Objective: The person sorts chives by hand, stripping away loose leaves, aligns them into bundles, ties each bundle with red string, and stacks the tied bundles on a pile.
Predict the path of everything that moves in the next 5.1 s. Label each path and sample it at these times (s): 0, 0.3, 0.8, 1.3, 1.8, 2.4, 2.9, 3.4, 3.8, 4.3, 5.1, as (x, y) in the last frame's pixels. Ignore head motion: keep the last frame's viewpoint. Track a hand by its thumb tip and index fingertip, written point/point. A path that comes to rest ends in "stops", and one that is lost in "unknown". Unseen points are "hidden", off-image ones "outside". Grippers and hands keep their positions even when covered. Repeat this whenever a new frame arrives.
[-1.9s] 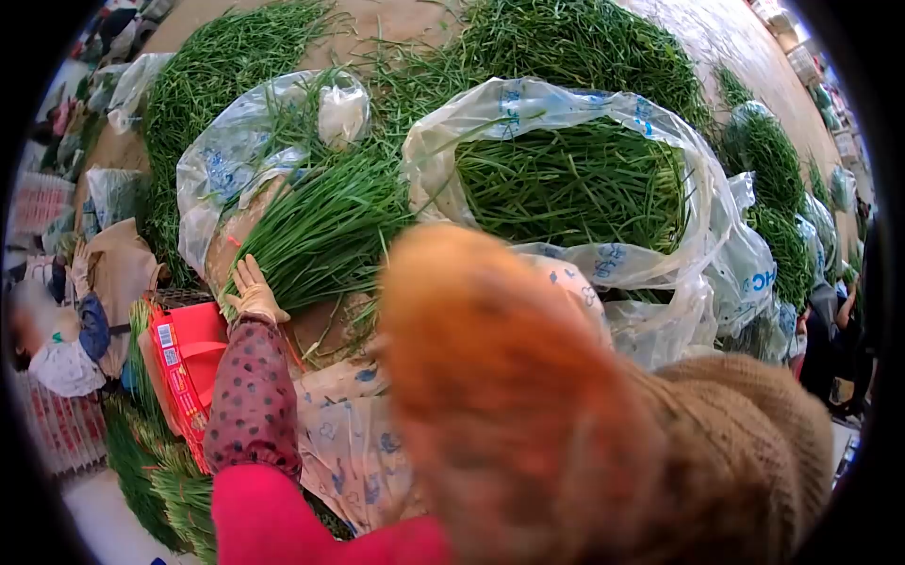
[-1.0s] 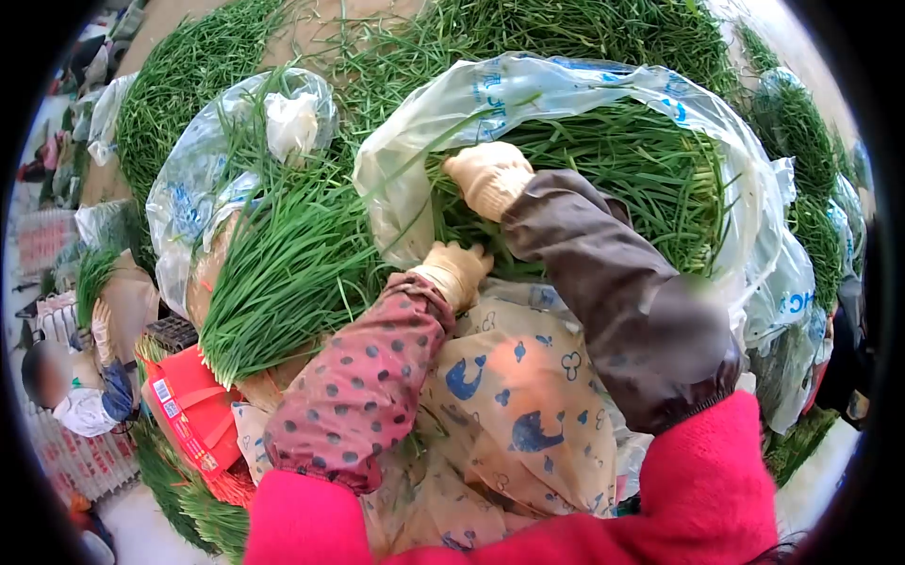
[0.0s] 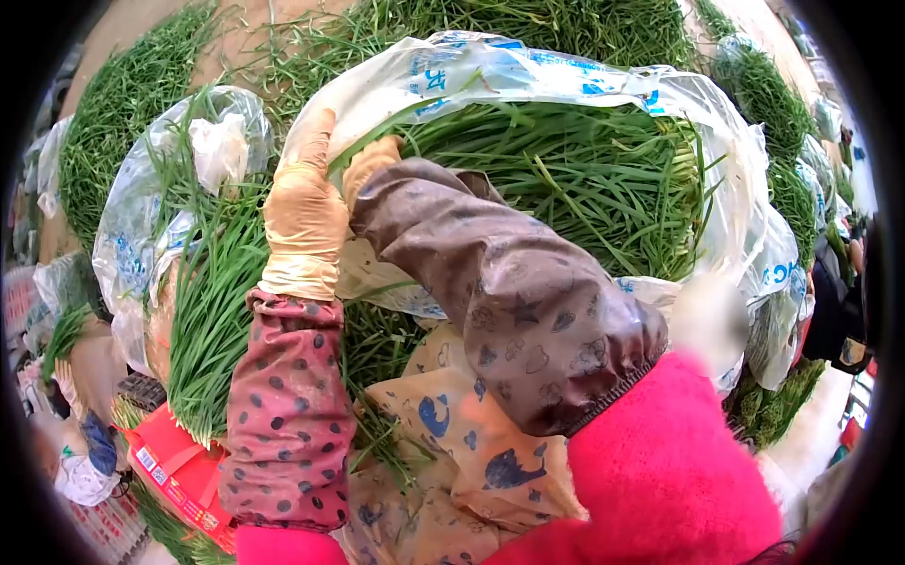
handful of chives: (474, 148) (462, 144) (460, 131) (412, 211) (463, 204) (744, 111) hidden outside (180, 551) (163, 531) (220, 550)
left hand: (309, 180)/(325, 106) (300, 184)/(312, 129) (413, 216)/(365, 133) (327, 195)/(368, 151) (413, 204)/(377, 146) (435, 232)/(450, 177) outside/(542, 412) outside outside/(231, 559) (196, 547)/(184, 508) outside/(295, 529)
right hand: (351, 193)/(356, 174) (376, 208)/(368, 193) (430, 166)/(417, 118) (434, 250)/(374, 163) (446, 244)/(427, 206) unknown

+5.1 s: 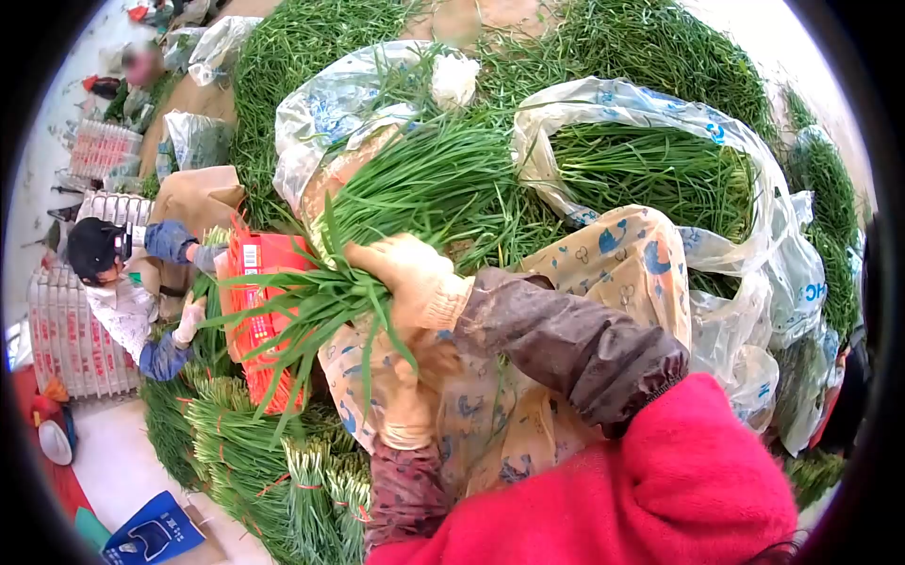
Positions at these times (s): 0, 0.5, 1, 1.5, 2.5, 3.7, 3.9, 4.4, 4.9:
handful of chives: (339, 299) (450, 425) (396, 366) (483, 392) (427, 407) (462, 409) (464, 411) (457, 411) (423, 398)
left hand: (413, 369)/(423, 328) (430, 386)/(461, 361) (440, 410)/(445, 391) (493, 467)/(488, 434) (457, 471)/(439, 436) (458, 469)/(418, 431) (459, 465)/(429, 416) (463, 480)/(447, 450) (443, 453)/(416, 424)
right hand: (378, 301)/(350, 261) (458, 464)/(424, 459) (469, 437)/(440, 404) (557, 275)/(499, 256) (478, 340)/(473, 323) (509, 267)/(510, 247) (467, 367)/(468, 318) (528, 262)/(529, 244) (465, 386)/(478, 376)

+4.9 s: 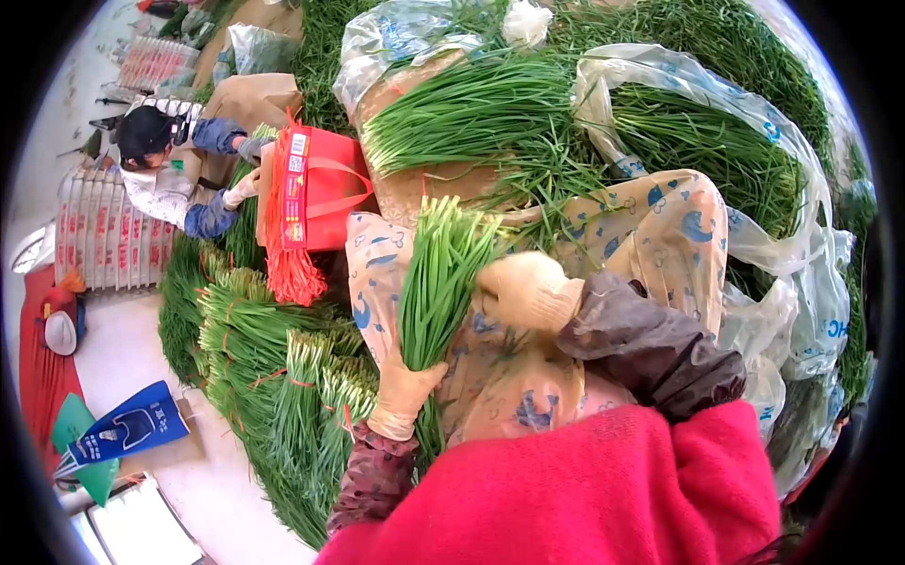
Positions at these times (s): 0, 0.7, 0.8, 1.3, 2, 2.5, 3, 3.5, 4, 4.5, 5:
handful of chives: (438, 294) (437, 289) (439, 289) (438, 306) (455, 308) (451, 302) (450, 302) (444, 284) (498, 287) outside (334, 193)
left hand: (444, 359)/(425, 323) (443, 355)/(392, 306) (442, 351)/(388, 303) (412, 362)/(385, 316) (432, 377)/(411, 328) (436, 371)/(424, 338) (438, 368)/(417, 325) (449, 372)/(444, 336) (495, 370)/(490, 339) (456, 329)/(414, 258) (424, 157)/(313, 137)
right hand: (482, 287)/(498, 283) (467, 277)/(486, 265) (470, 279)/(488, 279) (572, 197)/(571, 179) (525, 228)/(510, 186) (540, 218)/(528, 204) (503, 272)/(510, 264) (518, 296)/(489, 203) (526, 241)/(485, 174) unknown

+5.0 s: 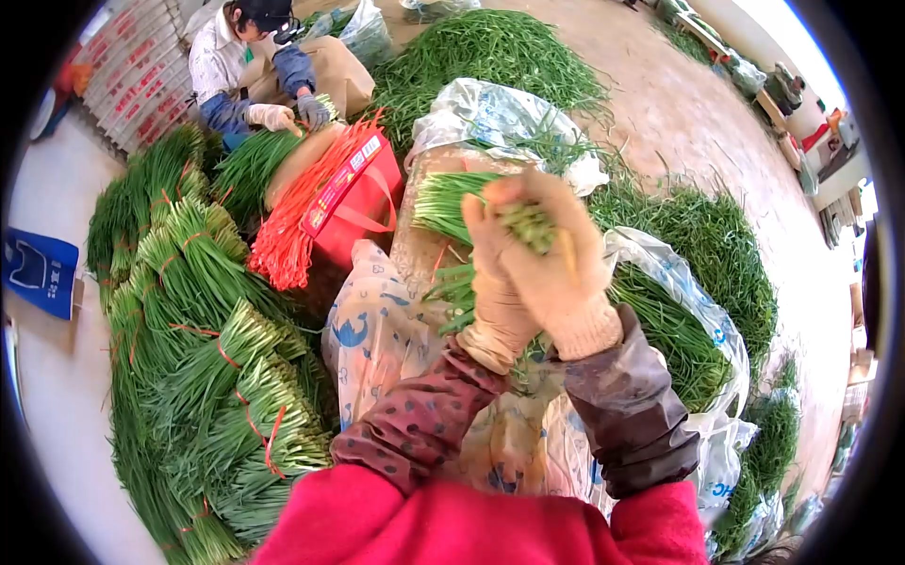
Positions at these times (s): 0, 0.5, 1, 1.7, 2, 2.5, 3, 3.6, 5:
handful of chives: (509, 240) (472, 213) (479, 204) hidden hidden hidden hidden hidden hidden
large bundle of aligned chives: (460, 202) (460, 202) (487, 162) (485, 168) (486, 168) (503, 171) (485, 178) (465, 168) (461, 167)
red tie string: (440, 258) (440, 258) (440, 258) (440, 258) (440, 258) (440, 258) (479, 154) (469, 173) (472, 167)
left hand: (563, 258)/(512, 187) (493, 211)/(476, 184) (464, 257)/(459, 231) (372, 205)/(367, 201) (407, 198)/(402, 197) (436, 226)/(447, 165) (450, 230)/(465, 178) (462, 229)/(469, 179) (464, 225)/(468, 184)
right hand: (509, 220)/(523, 180) (500, 264)/(508, 194) (493, 204)/(479, 163) (482, 218)/(475, 175) (481, 217)/(475, 175) (484, 214)/(474, 176) (484, 153)/(485, 150) (473, 182)/(477, 177) (469, 163)/(480, 165)

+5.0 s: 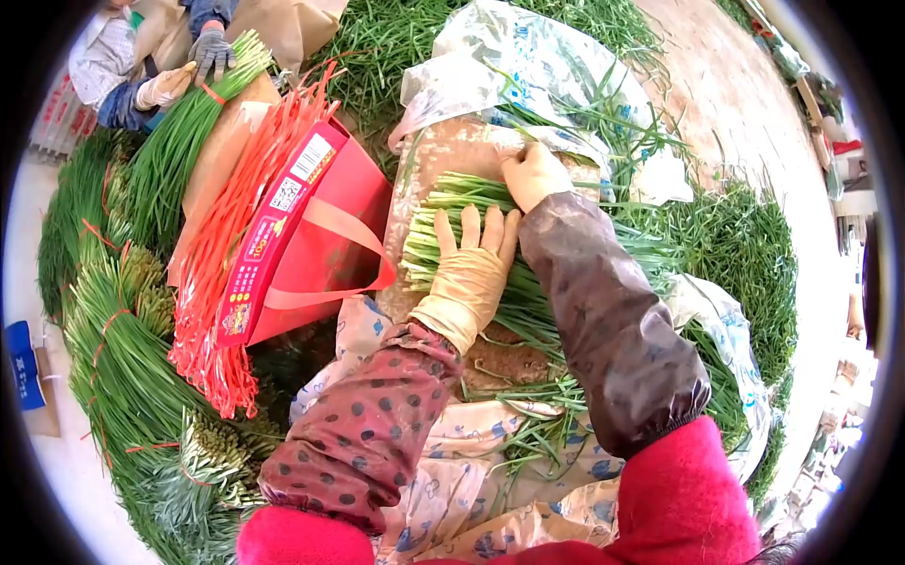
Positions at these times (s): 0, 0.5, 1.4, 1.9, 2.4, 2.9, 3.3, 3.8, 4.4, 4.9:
large bundle of aligned chives: (520, 251) (524, 251) (544, 266) (544, 264) (542, 263) (542, 265) (538, 261) (561, 262) stops
red tie string: (505, 155) (512, 155) (457, 341) (459, 335) (455, 341) (458, 348) (483, 344) (502, 227) (508, 218) (503, 213)
left hand: (492, 277)/(506, 213) (491, 269)/(510, 211) (431, 330)/(450, 316) (488, 443)/(481, 438) (437, 324)/(466, 315) (442, 322)/(459, 319) (476, 338)/(479, 333) (515, 269)/(520, 268) (530, 254)/(529, 255) (515, 236)/(517, 240)
right hand: (505, 158)/(521, 158) (512, 164)/(520, 152) (517, 192)/(519, 187) (515, 194)/(516, 183) (517, 192)/(518, 179) (518, 191)/(517, 176) (516, 185)/(514, 177) (512, 208)/(515, 199) stops

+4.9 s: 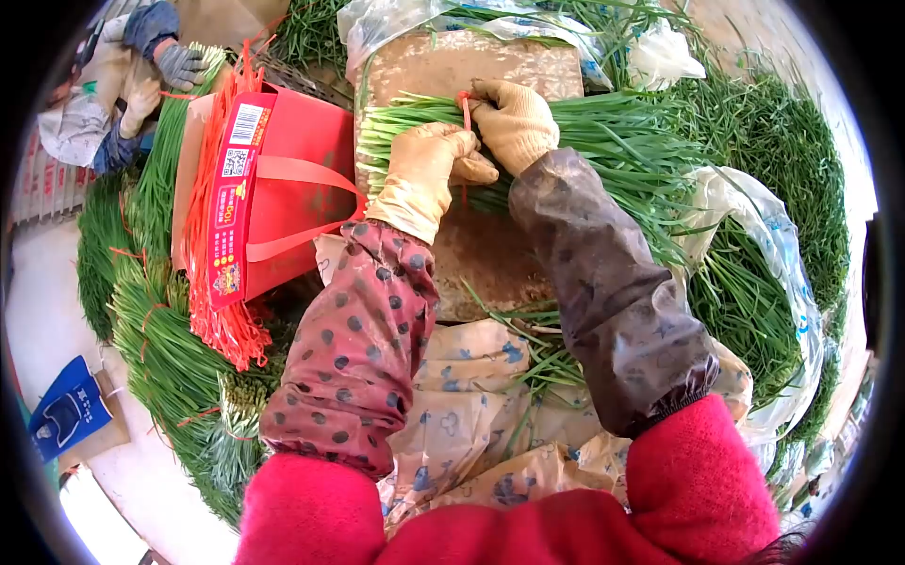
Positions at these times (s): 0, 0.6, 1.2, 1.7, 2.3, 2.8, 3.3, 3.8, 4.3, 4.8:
large bundle of aligned chives: (530, 153) (532, 153) (531, 155) (554, 149) (541, 133) (542, 114) (559, 129) (547, 140) (542, 137) (534, 136)
red tie string: (467, 116) (466, 115) (457, 112) (439, 107) (442, 79) (432, 61) (426, 103) (459, 100) stops
left hand: (468, 135)/(475, 138) (471, 133)/(476, 137) (467, 131)/(471, 134) (447, 141)/(446, 74) (451, 142)/(432, 131) (449, 99)/(436, 97) (456, 134)/(451, 124) (455, 125)/(450, 116) stops
right hand: (470, 103)/(473, 93) (471, 107)/(465, 97) (452, 114)/(454, 110) (446, 112)/(452, 106) (438, 83)/(444, 75) (432, 65)/(436, 58) (438, 116)/(433, 90) (622, 184)/(631, 173) (704, 198)/(705, 177) (612, 185)/(620, 184)

